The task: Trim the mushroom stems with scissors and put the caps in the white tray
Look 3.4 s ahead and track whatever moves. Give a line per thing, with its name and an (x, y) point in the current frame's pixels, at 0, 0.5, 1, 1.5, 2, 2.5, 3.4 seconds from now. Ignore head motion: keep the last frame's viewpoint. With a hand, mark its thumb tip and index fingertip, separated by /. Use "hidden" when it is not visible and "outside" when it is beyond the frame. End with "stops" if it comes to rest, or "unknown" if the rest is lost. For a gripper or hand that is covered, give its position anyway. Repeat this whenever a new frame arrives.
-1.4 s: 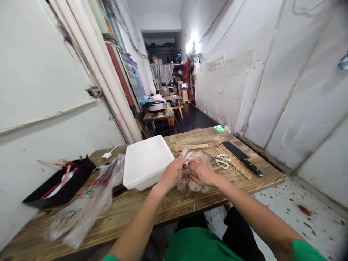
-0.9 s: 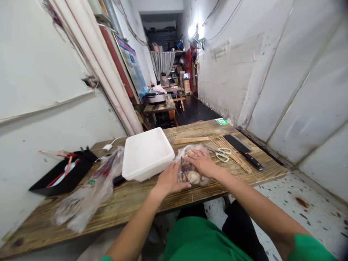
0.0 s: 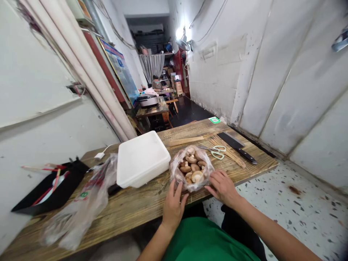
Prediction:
scissors with pale green handles: (215, 151) (215, 151) (215, 151) (215, 151) (210, 147) (212, 145) (209, 131)
shiitake mushroom: (197, 176) (197, 176) (197, 176) (199, 177) (180, 159) (185, 157) (183, 155)
left hand: (185, 194)/(183, 182) (179, 190)/(179, 184) (175, 193)/(176, 187) (201, 185)/(202, 171) (183, 158)/(181, 156) (186, 154)/(184, 155) (183, 153)/(182, 152)
right hand: (207, 186)/(207, 181) (205, 190)/(209, 189) (207, 188)/(204, 184) (216, 163)/(213, 163) (214, 150)/(213, 152) (217, 143)/(216, 145) (210, 129)/(212, 133)

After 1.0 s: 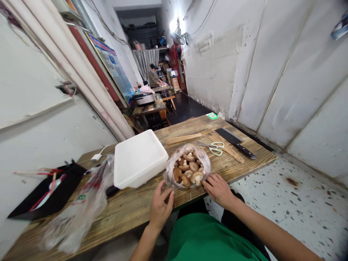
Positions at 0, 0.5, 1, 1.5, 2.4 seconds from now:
scissors with pale green handles: (213, 147) (213, 147) (208, 143) (210, 142) (207, 127)
shiitake mushroom: (197, 178) (196, 176) (176, 159) (181, 156) (178, 155)
left hand: (172, 193)/(173, 187) (199, 183)/(199, 169) (179, 157)/(177, 155) (181, 153)/(181, 153) (179, 152)/(179, 150)
right hand: (205, 186)/(202, 182) (214, 161)/(210, 160) (212, 147)/(211, 148) (214, 140)/(214, 141) (207, 125)/(209, 130)

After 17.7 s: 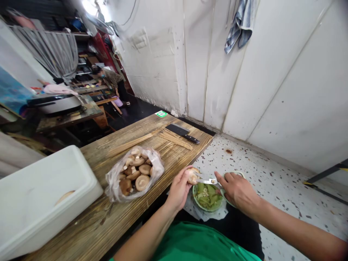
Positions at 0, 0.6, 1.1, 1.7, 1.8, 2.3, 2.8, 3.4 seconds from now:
scissors with pale green handles: (215, 181) (226, 179) (227, 195) (220, 188) (219, 187) (218, 186) (224, 188) (215, 190)
shiitake mushroom: (192, 176) (195, 181) (198, 178) (198, 174) (198, 174) (197, 173) (199, 175) (201, 171)
left hand: (190, 169)/(193, 166) (191, 174)/(194, 173) (195, 171)/(196, 171) stops
right hand: (218, 187)/(216, 174) (234, 179)/(227, 175) (231, 199)/(230, 189) (225, 194)/(224, 184) (224, 194)/(222, 183) (220, 194)/(220, 181) (232, 195)/(228, 187) (216, 199)/(218, 188)

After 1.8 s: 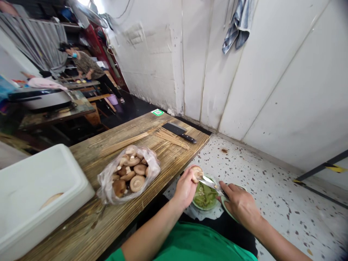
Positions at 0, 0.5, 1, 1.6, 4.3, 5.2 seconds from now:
scissors with pale green handles: (216, 187) (215, 186) (222, 188) (212, 190) hidden (206, 179)
shiitake mushroom: (196, 174) (195, 174) (197, 175) (198, 172) (25, 220) (25, 220)
shiitake mushroom: hidden hidden hidden hidden (141, 165) (181, 174)
left hand: (194, 169)/(196, 166) (193, 169)/(194, 166) (195, 170)/(196, 168) (195, 170)/(193, 164) (137, 171)/(138, 156) (174, 170)/(183, 164)
right hand: (222, 195)/(220, 184) (217, 194)/(217, 181) (229, 195)/(225, 187) (213, 199)/(215, 188) unknown

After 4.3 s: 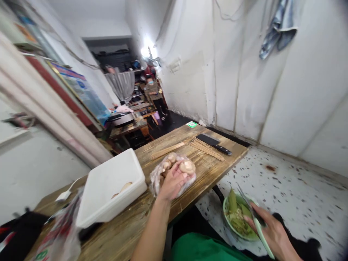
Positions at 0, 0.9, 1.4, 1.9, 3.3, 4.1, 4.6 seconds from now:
scissors with pale green handles: hidden (248, 193) (251, 195) (266, 199) (259, 200) (270, 201) (265, 205)
shiitake mushroom: (187, 167) (220, 182) (224, 186) (228, 179) (232, 183) stops
left hand: (186, 172)/(184, 160) (214, 177)/(222, 172) (219, 181)/(225, 177) (229, 186)/(223, 166) (235, 191)/(226, 172) (231, 190)/(231, 175) (237, 195)/(229, 177)

